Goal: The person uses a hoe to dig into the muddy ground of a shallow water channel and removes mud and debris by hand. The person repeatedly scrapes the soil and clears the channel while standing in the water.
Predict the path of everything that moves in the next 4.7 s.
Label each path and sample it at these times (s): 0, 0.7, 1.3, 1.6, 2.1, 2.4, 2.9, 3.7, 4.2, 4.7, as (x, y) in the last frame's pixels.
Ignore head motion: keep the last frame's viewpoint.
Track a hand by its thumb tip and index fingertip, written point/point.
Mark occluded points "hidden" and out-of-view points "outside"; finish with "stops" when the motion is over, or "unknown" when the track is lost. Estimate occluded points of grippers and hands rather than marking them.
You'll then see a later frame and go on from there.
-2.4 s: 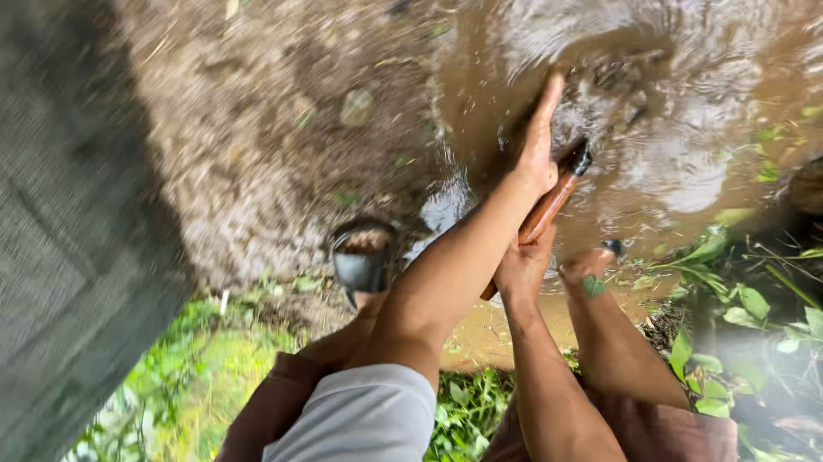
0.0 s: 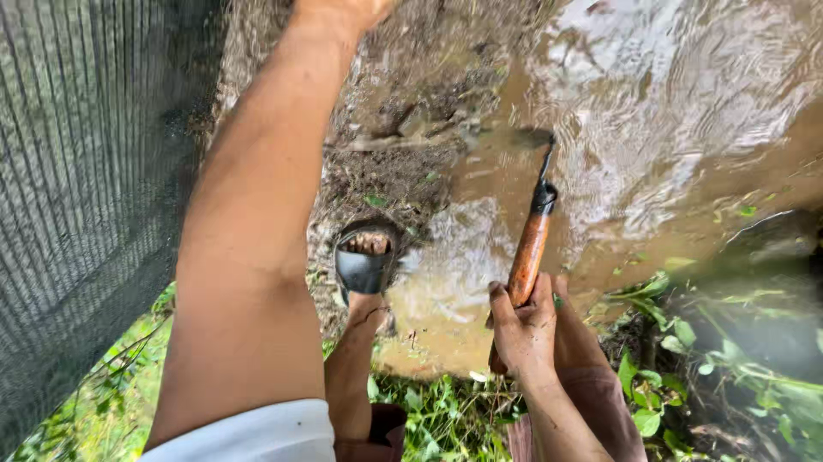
small hoe with wooden handle: (539, 218) (538, 215) (514, 219) (514, 214) (522, 212) (550, 204) (531, 215) (776, 210) (688, 172) (585, 263)
right hand: (495, 286)/(514, 286) (498, 279)/(517, 279) (480, 286)/(495, 284) (481, 285)/(498, 284) (488, 274)/(502, 275) (496, 269)/(512, 267) (487, 277)/(499, 271) (706, 234)/(714, 241) (635, 206)/(645, 207) (552, 296)/(562, 292)

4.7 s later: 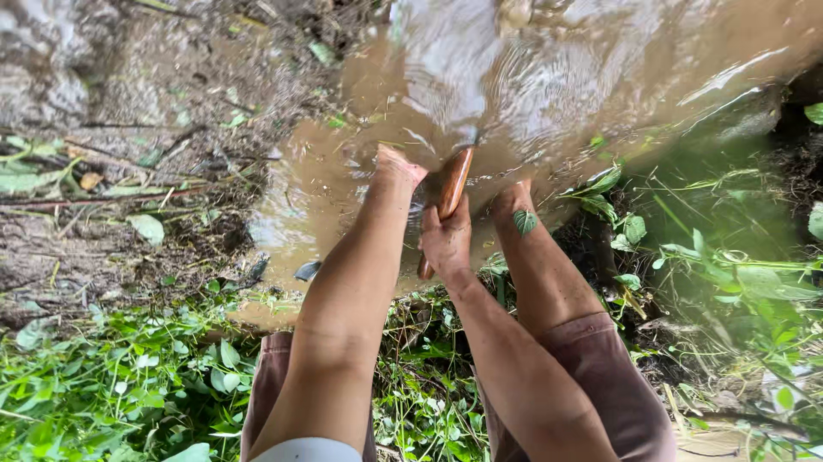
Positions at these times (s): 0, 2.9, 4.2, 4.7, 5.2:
small hoe with wooden handle: (463, 157) (427, 67) (584, 24) outside outside
right hand: (429, 202)/(441, 198) (403, 172)/(418, 158) (497, 88)/(495, 109) (562, 39)/(564, 54) outside

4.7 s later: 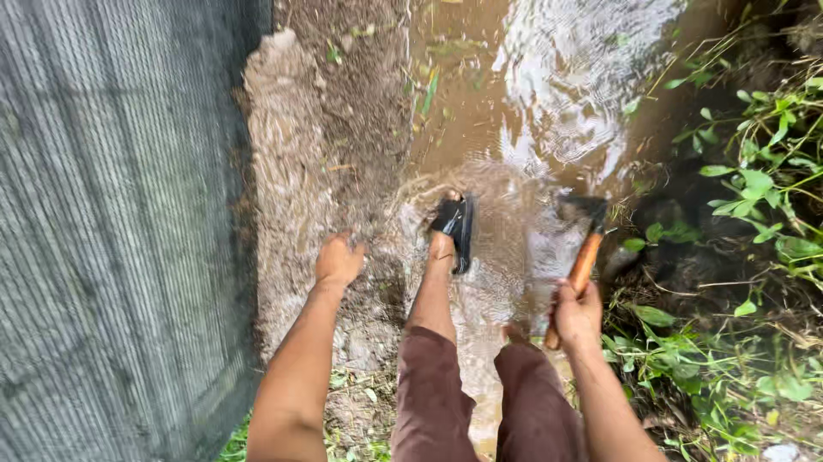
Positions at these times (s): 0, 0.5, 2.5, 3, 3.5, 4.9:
small hoe with wooden handle: (593, 239) (648, 102) (597, 73) (605, 90) (591, 94) outside
left hand: (365, 242)/(350, 226) (343, 88)/(319, 57) unknown
right hand: (563, 277)/(569, 281) (631, 166)/(670, 126) (595, 115)/(605, 100) (603, 131)/(614, 113) (594, 136)/(603, 119) outside

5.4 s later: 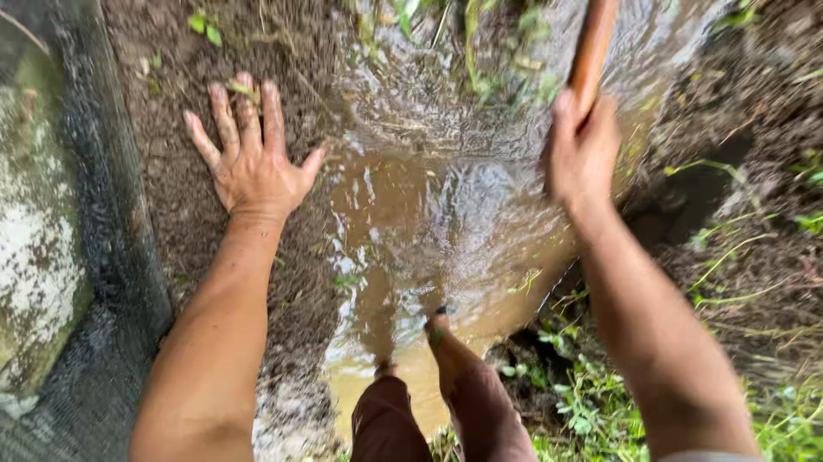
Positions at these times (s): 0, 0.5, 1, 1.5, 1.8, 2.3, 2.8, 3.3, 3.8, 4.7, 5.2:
small hoe with wooden handle: (601, 10) (580, 43) (562, 71) (598, 66) (553, 95) (666, 85) (658, 82) (731, 64) (695, 74) (680, 78) (528, 86)
bunch of green weeds: (495, 51) (490, 57) (485, 63) (511, 107) (511, 126) (430, 128) outside (422, 175) outside (415, 74) (172, 137)
left hand: (325, 153)/(266, 84) (331, 152)/(271, 83) (328, 141)/(269, 68) (346, 127)/(284, 52) (343, 124)/(273, 40) (405, 150)/(440, 41) (351, 13)/outside (386, 167)/(447, 120) (431, 48)/outside (390, 97)/outside (180, 96)/(164, 82)

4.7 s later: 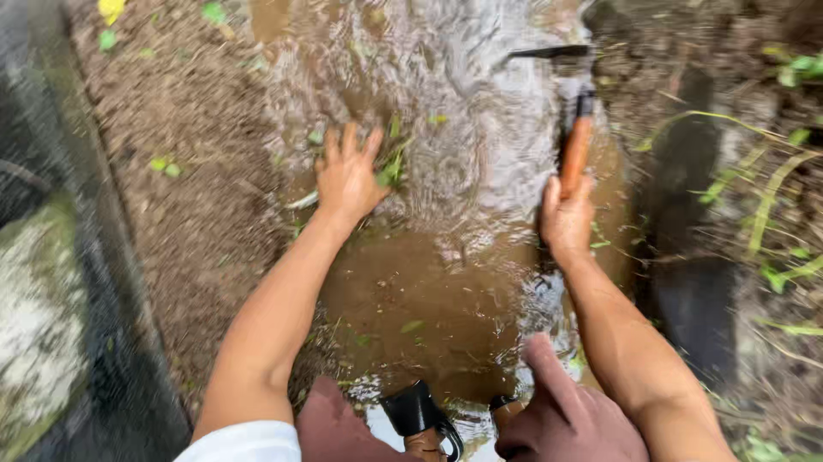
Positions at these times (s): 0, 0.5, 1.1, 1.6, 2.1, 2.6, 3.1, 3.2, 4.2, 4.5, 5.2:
small hoe with wooden handle: (583, 124) (486, 163) (480, 121) (493, 62) (495, 53) (471, 114) (464, 208) (454, 224) (105, 272) (103, 269) (68, 290)
bunch of green weeds: (388, 164) (243, 234) hidden hidden hidden hidden hidden hidden hidden hidden hidden
clump of wet mud: hidden hidden hidden hidden hidden (433, 60) (421, 156) (410, 173) (80, 222) (96, 215) (98, 207)
left hand: (376, 183)/(376, 125) (248, 208)/(240, 205) (360, 98)/(351, 95) (230, 266)/(217, 254) (365, 233)/(380, 232) (335, 207)/(378, 208) (350, 217)/(407, 209) (351, 219)/(407, 209) (127, 260)/(85, 240) (146, 251)/(99, 238) (151, 226)/(98, 209)
right hand: (547, 175)/(563, 175) (489, 211)/(506, 210) (472, 182)/(490, 182) (473, 132)/(498, 130) (474, 130)/(494, 130) (449, 188)/(465, 193) (444, 273)/(457, 278) (437, 286)/(451, 291) (183, 345)/(189, 321) (178, 334)/(181, 308) (150, 355)/(144, 321)

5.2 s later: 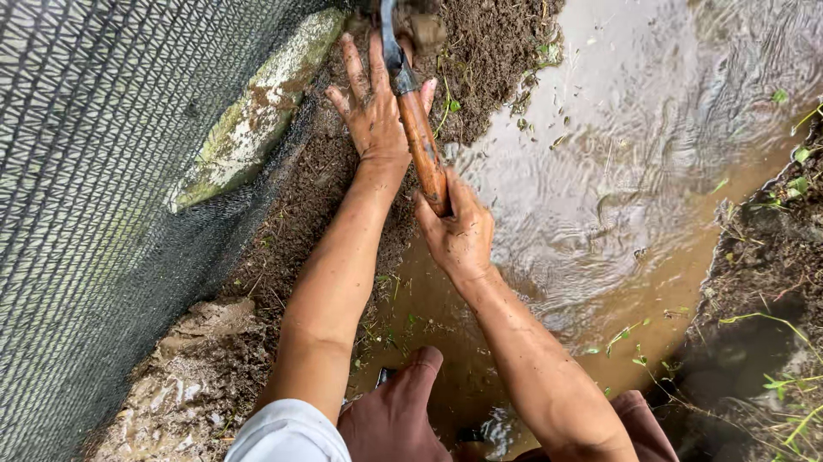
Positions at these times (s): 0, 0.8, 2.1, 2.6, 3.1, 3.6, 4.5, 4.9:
small hoe with wooden handle: (409, 99) (788, 139) (683, 225) (658, 226) (559, 242) (343, 203) (621, 146) (819, 257)
clump of wet mud: (379, 38) (371, 63) (366, 76) (366, 76) hidden hidden hidden hidden
clump of wet mud: hidden (772, 82) (688, 158) (655, 162) (535, 182) (257, 152) (253, 114) (389, 123)
left hand: (427, 85)/(402, 43) (428, 111)/(405, 53) (532, 186)/(534, 196) (535, 167)/(541, 179) (500, 159)/(547, 157) (293, 180)/(238, 171) (311, 122)/(280, 112) (406, 196)/(394, 150)
right hand: (418, 191)/(440, 163) (711, 179)/(709, 191) (621, 268)/(615, 280) (598, 264)/(596, 279) (523, 296)/(525, 295) (363, 287)/(384, 271) (581, 222)/(601, 227) (745, 305)/(747, 313)

